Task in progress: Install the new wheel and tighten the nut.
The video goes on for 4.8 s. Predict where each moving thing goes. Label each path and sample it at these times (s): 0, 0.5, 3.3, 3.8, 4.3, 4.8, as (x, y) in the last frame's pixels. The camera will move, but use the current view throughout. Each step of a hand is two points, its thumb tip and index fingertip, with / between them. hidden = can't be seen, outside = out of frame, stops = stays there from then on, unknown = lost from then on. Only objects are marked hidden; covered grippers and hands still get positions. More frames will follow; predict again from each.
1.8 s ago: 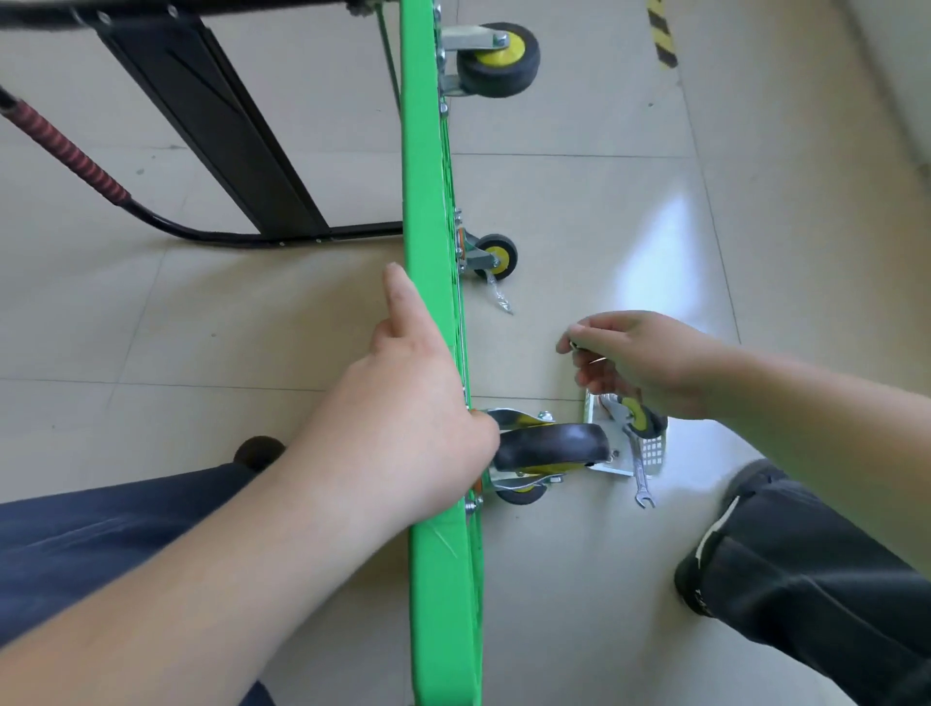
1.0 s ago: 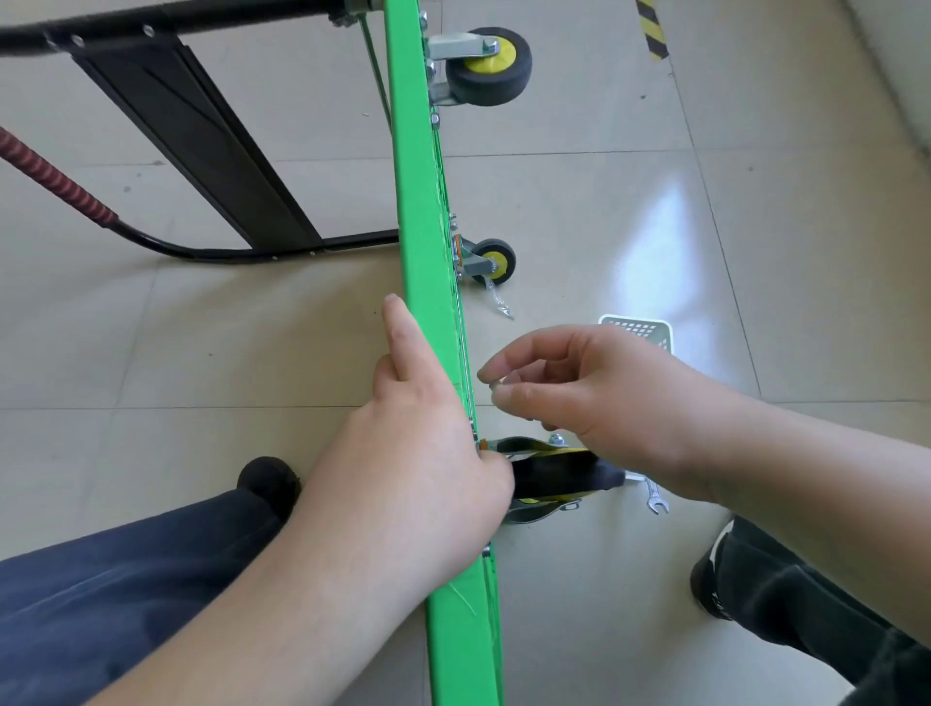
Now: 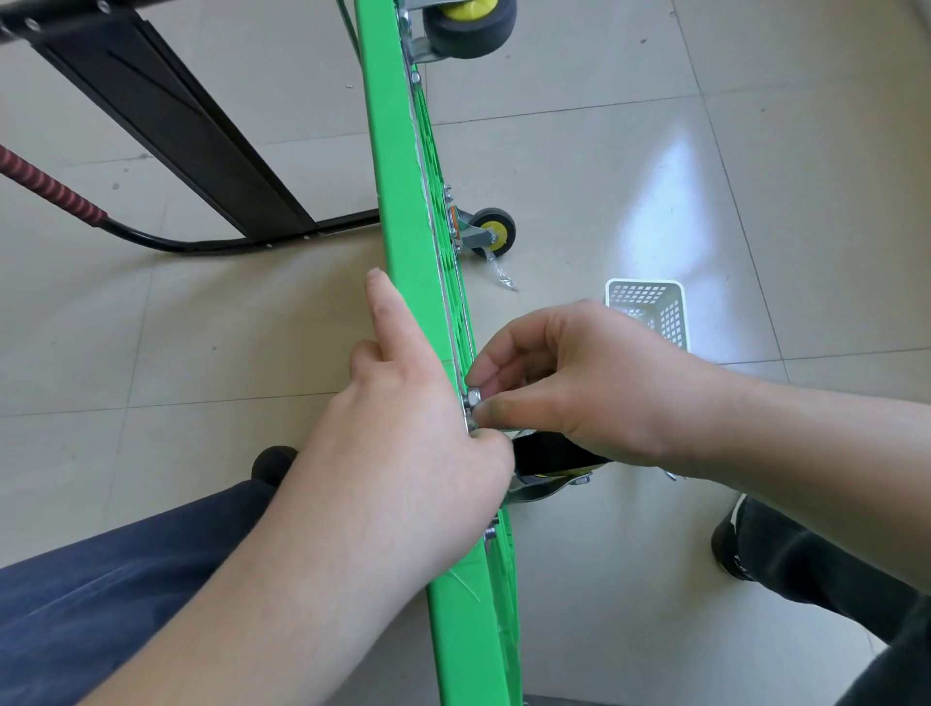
left hand: (488, 417)/(367, 258) (488, 418)/(427, 309) (493, 413)/(426, 289) (486, 407)/(418, 289) (488, 415)/(427, 297) (493, 409)/(419, 286)
right hand: (476, 418)/(474, 397) (486, 413)/(480, 394) (472, 395)/(472, 397) (476, 396)/(470, 383) (463, 388)/(471, 403) (465, 409)/(464, 395)

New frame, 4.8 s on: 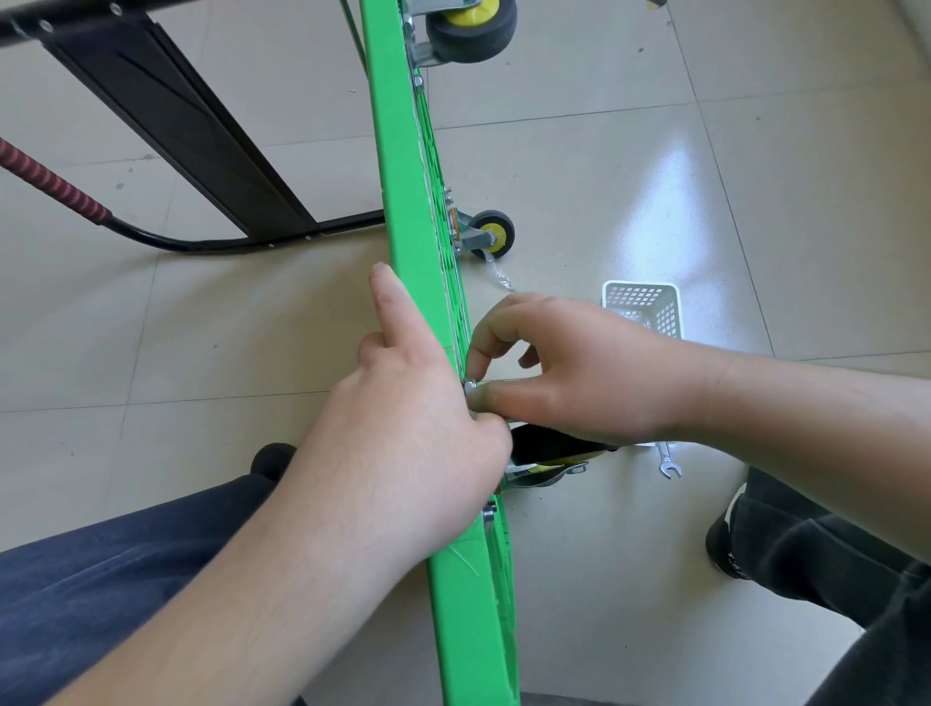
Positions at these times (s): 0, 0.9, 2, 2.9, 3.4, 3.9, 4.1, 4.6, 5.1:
silver open-ended wrench: (665, 453) (665, 453) (665, 453) (665, 453) (665, 453) (666, 473) (666, 482) (668, 510) (693, 305)
left hand: (490, 397)/(421, 276) (488, 394)/(416, 274) (479, 405)/(369, 257) (482, 399)/(370, 252) (485, 400)/(382, 255) unknown
right hand: (464, 397)/(463, 384) (471, 397)/(464, 384) (461, 386)/(481, 398) (583, 318)/(578, 345) (691, 458)/(706, 474) unknown

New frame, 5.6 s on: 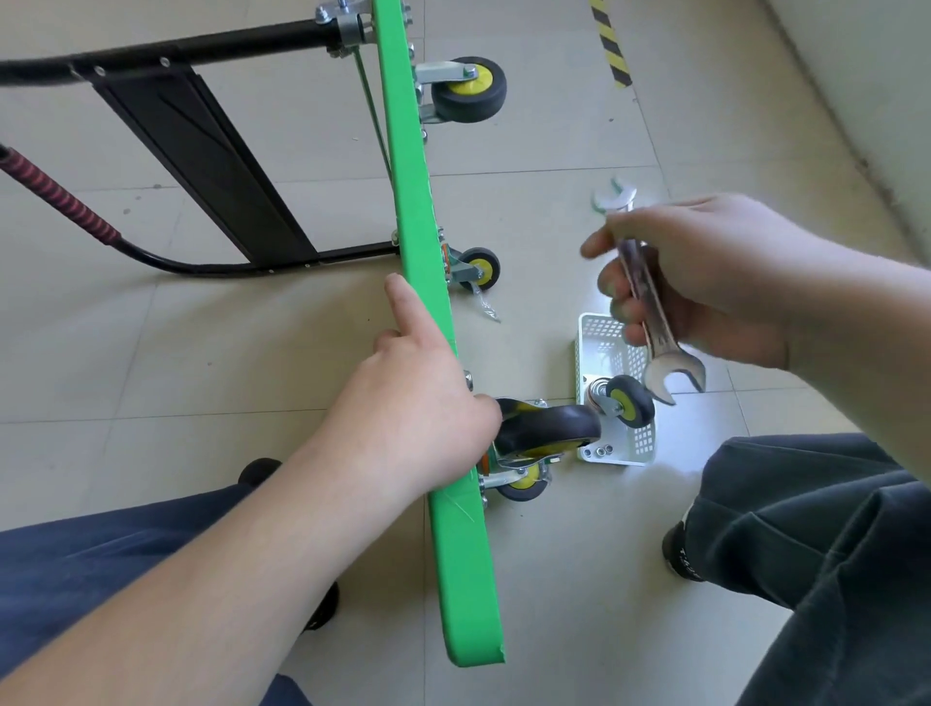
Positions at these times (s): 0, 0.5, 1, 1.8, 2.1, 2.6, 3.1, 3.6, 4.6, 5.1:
silver open-ended wrench: (644, 294) (558, 255) (482, 238) (484, 280) (483, 306) (494, 300) (481, 259) (479, 293) (503, 260) (473, 261)
right hand: (612, 226)/(591, 259) (526, 227)/(506, 253) (475, 223)/(460, 233) (478, 255)/(472, 264) (477, 282)/(475, 293) (491, 273)/(490, 288) (481, 235)/(470, 235) (475, 264)/(472, 278) (501, 233)/(498, 244) (475, 248)/(468, 246)

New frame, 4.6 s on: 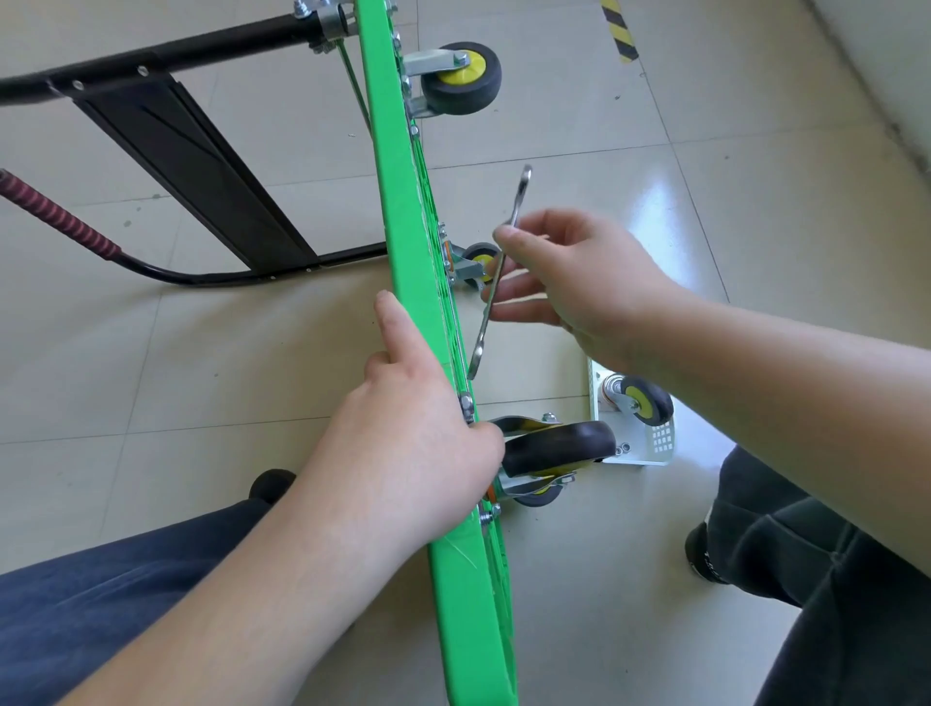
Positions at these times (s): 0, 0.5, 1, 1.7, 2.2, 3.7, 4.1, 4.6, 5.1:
silver open-ended wrench: (499, 272) (464, 278) (453, 306) (453, 300) (481, 344) (464, 310) (464, 351) (464, 293) (484, 356)
left hand: (483, 409)/(375, 277) (480, 414)/(381, 279) (473, 424)/(396, 289) (485, 458)/(394, 295) (492, 449)/(387, 292) (488, 451)/(385, 294) (476, 454)/(424, 315) (491, 451)/(382, 297) (489, 449)/(383, 299)
right hand: (498, 238)/(495, 249) (467, 262)/(460, 258) (452, 316)/(450, 296) (457, 305)/(450, 284) (476, 315)/(476, 329) (461, 319)/(465, 298) (468, 359)/(469, 331) (459, 268)/(459, 268) (481, 331)/(484, 340)

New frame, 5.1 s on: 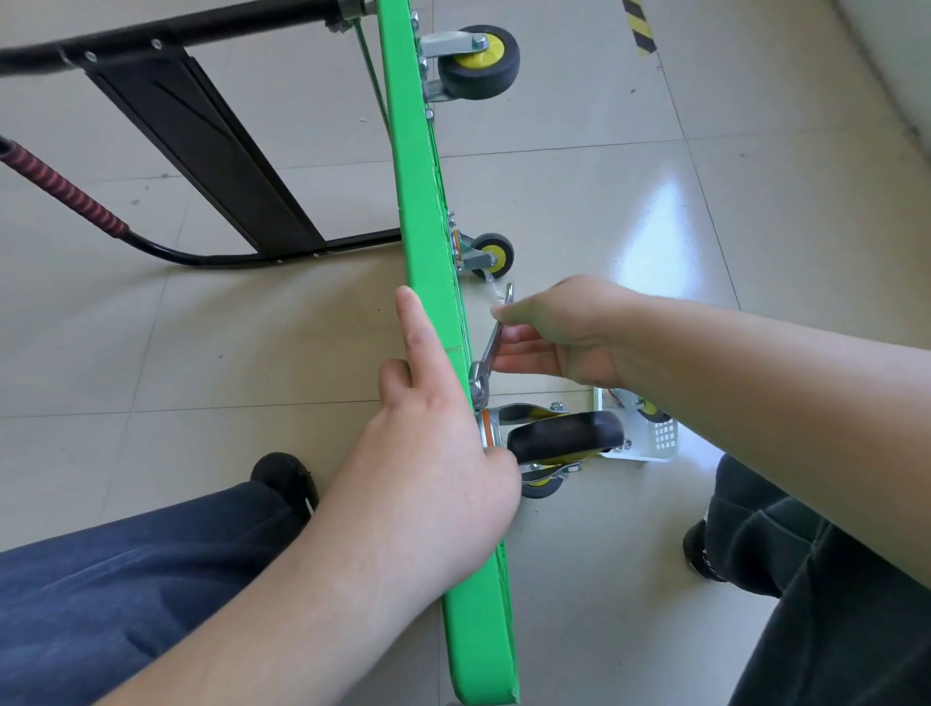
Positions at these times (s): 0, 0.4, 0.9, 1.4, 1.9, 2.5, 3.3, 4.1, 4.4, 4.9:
silver open-ended wrench: (493, 344) (507, 265) (475, 268) (467, 318) (486, 280) (498, 341) (497, 228) (471, 278) (483, 277) (499, 344)
right hand: (491, 319)/(493, 328) (512, 230)/(511, 243) (475, 267)/(470, 244) (471, 333)/(472, 306) (484, 254)/(483, 261) (494, 315)/(496, 330) (497, 208)/(495, 205) (473, 271)/(469, 257) (481, 254)/(481, 256) (502, 322)/(502, 331)

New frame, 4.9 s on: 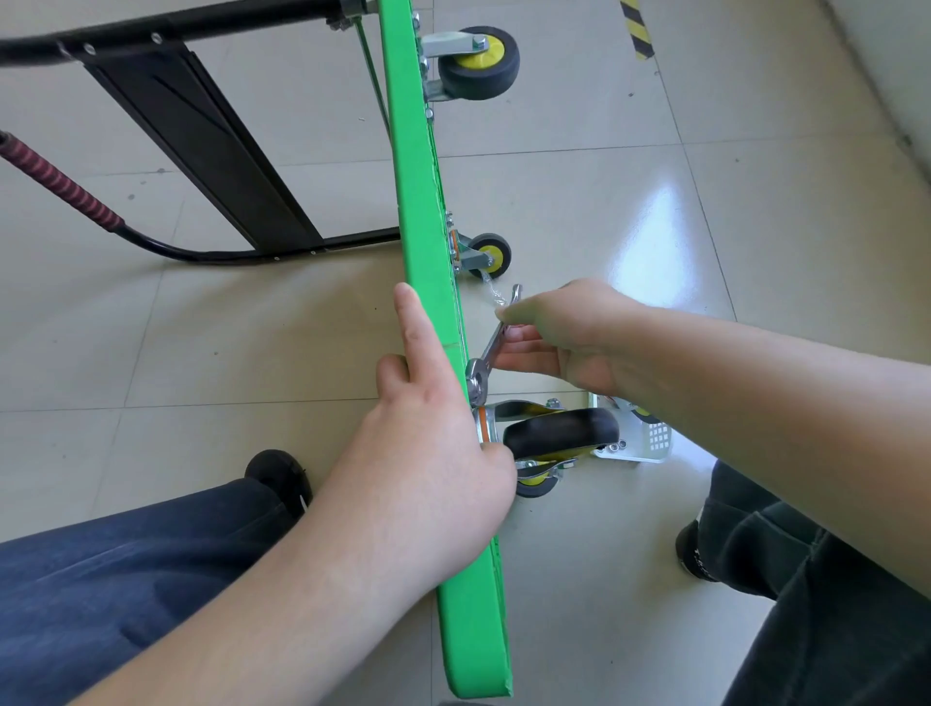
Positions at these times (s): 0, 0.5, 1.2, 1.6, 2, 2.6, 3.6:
silver open-ended wrench: (496, 342) (511, 231) (457, 282) (460, 291) (460, 271) (471, 293) (473, 306)
right hand: (499, 320)/(499, 329) (514, 214)/(511, 214) (457, 296)/(462, 278) (461, 306)/(462, 284) (458, 254)/(451, 247) (462, 256)/(464, 271) (466, 273)/(471, 279)

